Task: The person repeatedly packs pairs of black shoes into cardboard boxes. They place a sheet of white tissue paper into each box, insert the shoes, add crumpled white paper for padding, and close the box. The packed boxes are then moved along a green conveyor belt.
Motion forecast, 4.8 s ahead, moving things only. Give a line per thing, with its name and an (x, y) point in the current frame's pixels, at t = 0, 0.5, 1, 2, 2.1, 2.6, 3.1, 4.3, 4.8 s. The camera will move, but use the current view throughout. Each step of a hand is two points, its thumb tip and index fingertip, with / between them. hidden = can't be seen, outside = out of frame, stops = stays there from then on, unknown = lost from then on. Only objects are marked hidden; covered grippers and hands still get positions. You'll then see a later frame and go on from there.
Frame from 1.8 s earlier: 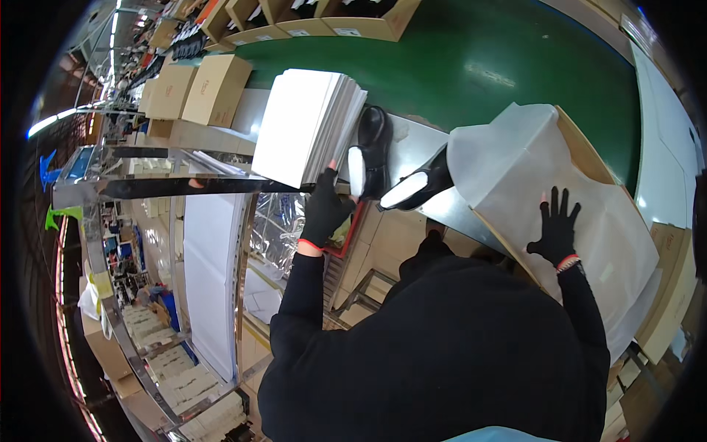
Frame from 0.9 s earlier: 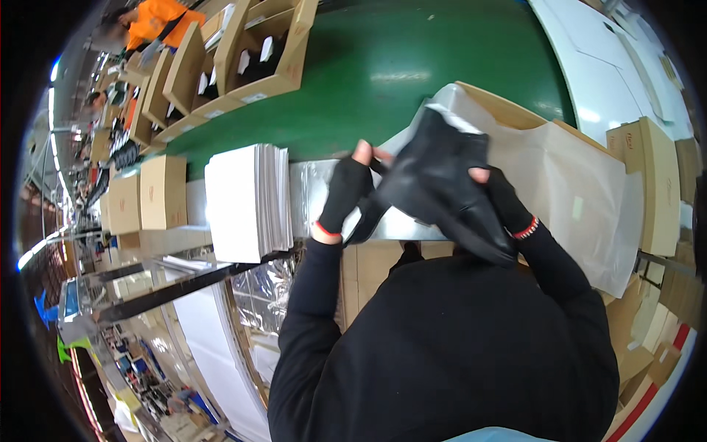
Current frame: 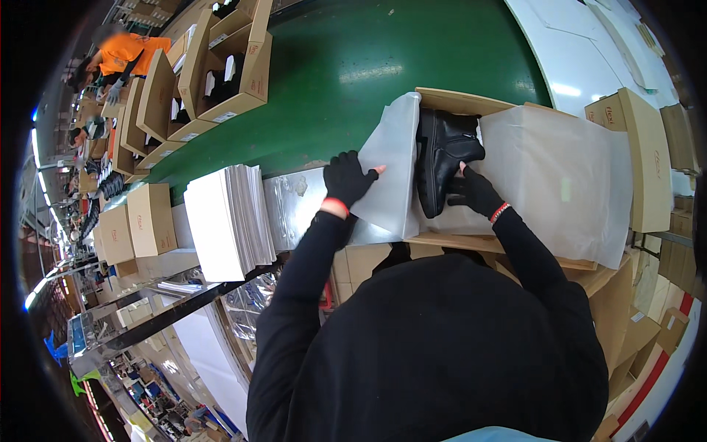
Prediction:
white tissue paper: (519, 177) (563, 195) (510, 182) (488, 185) (488, 185) (549, 187) (533, 189) (475, 179) (471, 181)
white paper sheet: (213, 224) (213, 224) (213, 224) (289, 168) (393, 169) (469, 174) (463, 177) (463, 177) hidden
left hand: (376, 172)/(357, 160) (398, 150)/(407, 157) (437, 219)/(438, 199) (256, 189)/(245, 162) (358, 175)/(343, 141) (451, 168)/(436, 138) (336, 223)/(323, 196) (429, 182)/(412, 137) (430, 262)/(423, 246)
right hand: (460, 164)/(445, 172) (460, 176)/(447, 176) (478, 189)/(474, 166) (485, 186)/(485, 162) (510, 185)/(513, 162) (593, 219)/(604, 208) (577, 218)/(597, 212) (458, 190)/(468, 153) (471, 145)/(475, 119)

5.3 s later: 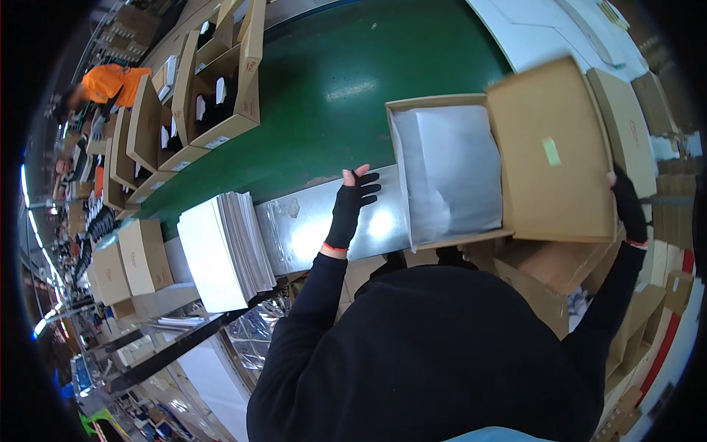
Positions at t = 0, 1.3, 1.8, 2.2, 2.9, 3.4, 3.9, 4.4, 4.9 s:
cardboard shoe box: (503, 164) (691, 172) (680, 144) (660, 118) stops
cardboard shoe box: (226, 97) (226, 97) (226, 97) (226, 97) (271, 54) (478, 83) (471, 124) (474, 134) (481, 154)
black ankle boot: hidden hidden hidden (222, 79) (225, 82) (410, 79) (381, 107) (394, 107) (279, 186)
black ankle boot: hidden hidden hidden (245, 66) (255, 68) (451, 83) (432, 131) (427, 128) (319, 199)
left hand: (346, 172)/(369, 167) (654, 175)/(649, 141) (652, 164)/(637, 136) (488, 96)/(459, 61) (392, 3)/(366, 3) (334, 163)/(331, 145) (404, 131)/(372, 101) (412, 136)/(393, 111) (304, 243)/(274, 228)

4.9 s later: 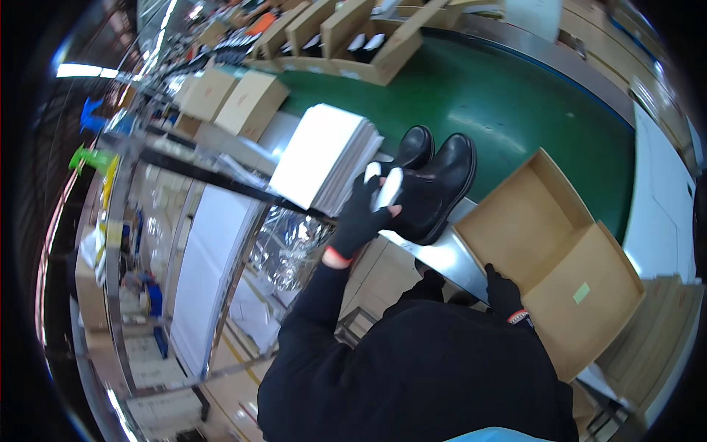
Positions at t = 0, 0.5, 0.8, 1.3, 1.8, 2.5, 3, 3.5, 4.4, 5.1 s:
black ankle boot: (407, 157) (379, 184) stops
black ankle boot: (433, 190) (413, 214) stops
white tissue paper: (215, 271) (215, 271) (212, 262) (234, 253) (292, 256) (523, 270) (551, 253) (546, 255) (548, 255) (542, 246)
left hand: (398, 210)/(384, 181) (253, 218)/(260, 219) (241, 213)/(236, 216) (279, 226)/(291, 216) (244, 247)/(225, 237) (437, 169)/(454, 153) (488, 175)/(488, 158) (458, 175)/(441, 144) (479, 220)/(488, 197) (368, 244)/(360, 209)
right hand: (491, 288)/(490, 266) (491, 264)/(497, 248) (397, 249)/(396, 238) (323, 224)/(318, 229) (423, 208)/(425, 209) unknown

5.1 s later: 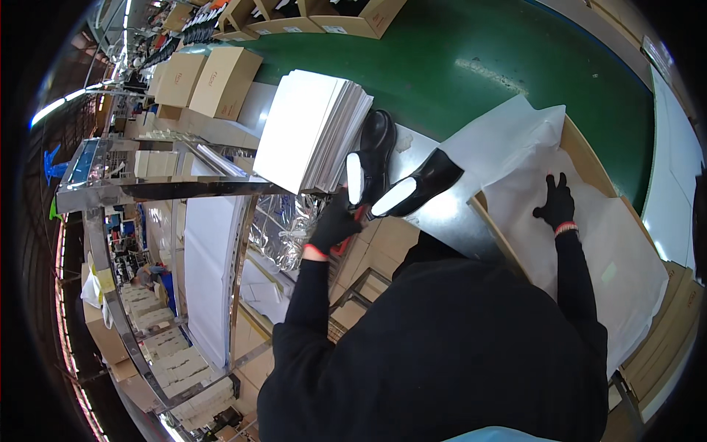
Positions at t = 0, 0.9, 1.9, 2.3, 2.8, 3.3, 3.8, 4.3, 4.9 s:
cardboard shoe box: (569, 199) (569, 199) (573, 235) (574, 236) (573, 256) (570, 274) stops
black ankle boot: (371, 157) (536, 230) (560, 198) (560, 198) hidden hidden hidden hidden hidden
white tissue paper: (558, 215) (606, 275) (595, 255) (602, 255) (587, 263) (573, 280) (573, 280) (573, 280) (585, 306)
white paper sheet: (294, 129) (294, 129) (294, 129) (294, 129) (294, 129) (301, 127) (277, 102) (537, 190) (590, 268)
left hand: (368, 224)/(355, 185) (497, 182)/(494, 173) (465, 161)/(461, 136) (482, 107)/(481, 105) (529, 290)/(536, 281) (359, 111)/(345, 97) (253, 94)/(246, 94) (496, 129)/(494, 104) (545, 225)/(563, 184)
right hand: (538, 215)/(551, 170) (559, 257)/(544, 239) (532, 279)/(530, 256) (542, 272)/(540, 247) (531, 281)/(537, 242) (540, 270)/(559, 247) (502, 255)/(516, 229) (548, 304)/(571, 292) (595, 354)/(615, 362)

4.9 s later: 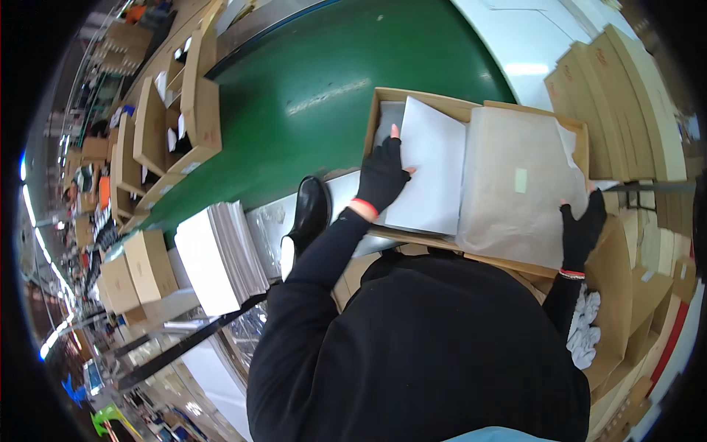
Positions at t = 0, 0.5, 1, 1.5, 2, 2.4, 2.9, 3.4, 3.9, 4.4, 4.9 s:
cardboard shoe box: (470, 177) (470, 177) (470, 177) (470, 177) (470, 177) (470, 177) (489, 181) (430, 164) (404, 166) hidden (661, 92)
black ankle boot: (306, 223) (300, 216) (445, 193) hidden hidden hidden hidden hidden hidden hidden hidden
white tissue paper: (514, 182) (514, 185) (527, 171) (441, 173) (436, 182) (427, 174) (427, 174) hidden hidden hidden hidden
white paper sheet: (429, 166) (424, 130) (424, 130) (424, 130) hidden hidden hidden hidden hidden hidden hidden
left hand: (410, 169)/(388, 129) (286, 232)/(283, 207) (430, 199)/(424, 175) (396, 182)/(395, 141) (397, 253)/(393, 214) (380, 218)/(374, 204) (337, 185)/(371, 186) (383, 207)/(366, 171) (344, 223)/(351, 195) unknown
right hand: (567, 202)/(591, 186) (580, 187)/(592, 180) (603, 185)/(597, 175) (402, 244)/(405, 200) (391, 182)/(392, 141) (513, 132)/(534, 113) (607, 212)/(598, 203) (481, 172)/(479, 167) (463, 195)/(458, 201) unknown

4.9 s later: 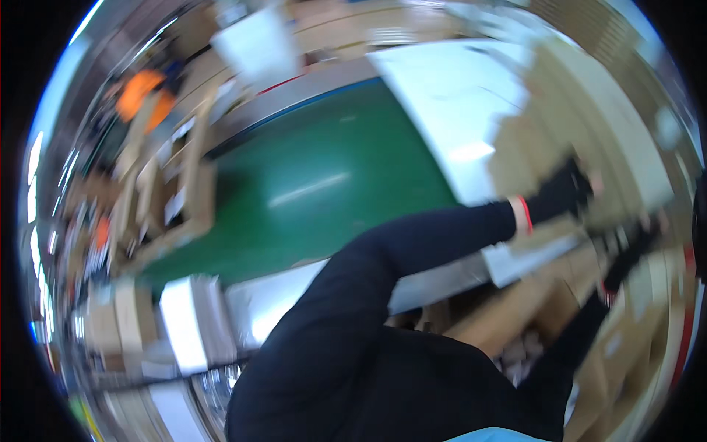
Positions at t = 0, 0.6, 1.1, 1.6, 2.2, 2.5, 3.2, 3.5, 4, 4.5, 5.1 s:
cardboard shoe box: (190, 188) (184, 188) (253, 161) (367, 166) (371, 222) (380, 222) (366, 245) (369, 267) (368, 268) (346, 286) (372, 318)
black ankle boot: hidden (166, 211) (223, 193) (332, 191) (312, 225) (270, 193) (231, 308) (241, 312) stops
black ankle boot: hidden (174, 202) (234, 177) (352, 174) (332, 228) (278, 228) (256, 303) stops
white tissue paper: hidden hidden hidden hidden hidden outside outside outside outside (177, 429) (226, 372)
left hand: (584, 187)/(568, 164) (206, 163)/(193, 162) (284, 152)/(286, 137) (251, 255)/(248, 244) (318, 236)/(308, 219) (248, 244)/(243, 233) (225, 330)/(224, 328) (171, 399)/(182, 399) (188, 406)/(181, 406) (162, 426)/(161, 419) (200, 369)/(179, 357)
right hand: (642, 220)/(649, 206) (345, 229)/(341, 219) (291, 244)/(282, 226) (366, 218)/(364, 216) (340, 282)/(331, 274) (351, 281)/(342, 272) (370, 294)/(361, 282) (377, 314)/(370, 302) (379, 312)/(376, 298) (345, 308)/(348, 298) (370, 266)/(372, 238)

